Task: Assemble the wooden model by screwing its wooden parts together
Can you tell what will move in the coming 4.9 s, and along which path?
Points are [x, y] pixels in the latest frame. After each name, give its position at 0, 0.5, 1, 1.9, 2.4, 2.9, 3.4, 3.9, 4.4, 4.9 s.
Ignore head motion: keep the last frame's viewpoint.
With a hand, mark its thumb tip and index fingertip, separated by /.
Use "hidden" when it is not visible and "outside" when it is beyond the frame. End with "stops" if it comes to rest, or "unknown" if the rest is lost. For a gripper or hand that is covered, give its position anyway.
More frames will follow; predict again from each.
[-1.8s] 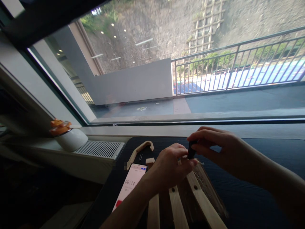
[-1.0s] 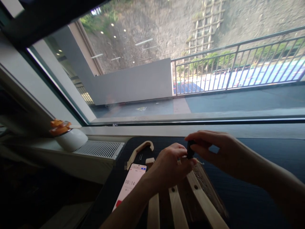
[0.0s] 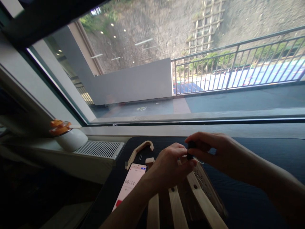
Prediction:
right hand: [189, 151]/[186, 148] [194, 150]/[185, 148] [191, 149]/[186, 148] [193, 150]/[184, 146] [194, 149]/[184, 146] [193, 151]/[189, 150] [191, 151]/[188, 148] [190, 152]/[193, 151] [191, 153]/[187, 150] [192, 150]/[184, 147]

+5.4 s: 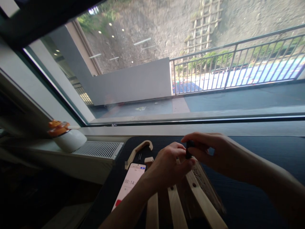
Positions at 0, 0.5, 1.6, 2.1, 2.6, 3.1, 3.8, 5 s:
right hand: [190, 150]/[183, 148] [188, 150]/[186, 148] [188, 151]/[189, 149] [190, 148]/[182, 145] [189, 151]/[184, 150] [187, 151]/[185, 149] [189, 150]/[187, 147] [194, 152]/[183, 152]

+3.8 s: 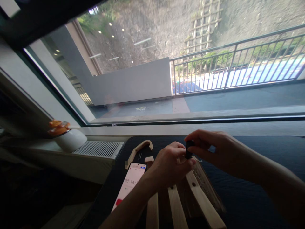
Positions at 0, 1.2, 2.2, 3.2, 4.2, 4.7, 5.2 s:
right hand: [189, 149]/[187, 146] [194, 152]/[183, 152] [189, 149]/[189, 147] [193, 151]/[183, 149] [192, 151]/[188, 149] [188, 152]/[191, 150] [189, 151]/[186, 150]

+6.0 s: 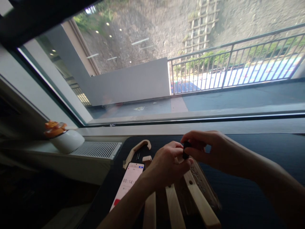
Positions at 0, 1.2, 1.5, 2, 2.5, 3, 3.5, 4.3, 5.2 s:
left hand: [191, 161]/[192, 161] [191, 160]/[192, 160] [191, 161]/[195, 158] [193, 160]/[193, 156] [191, 160]/[192, 155] [193, 159]/[188, 153] [191, 158]/[193, 156] [191, 156]/[183, 158] [190, 158]/[187, 159]

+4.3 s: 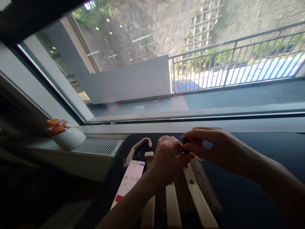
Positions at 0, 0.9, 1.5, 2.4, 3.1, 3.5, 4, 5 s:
left hand: [193, 154]/[185, 156] [191, 156]/[189, 157] [191, 154]/[182, 157] [189, 154]/[184, 156] [189, 154]/[186, 156] [191, 156]/[192, 157] [189, 153]/[187, 156] [188, 155]/[186, 157]

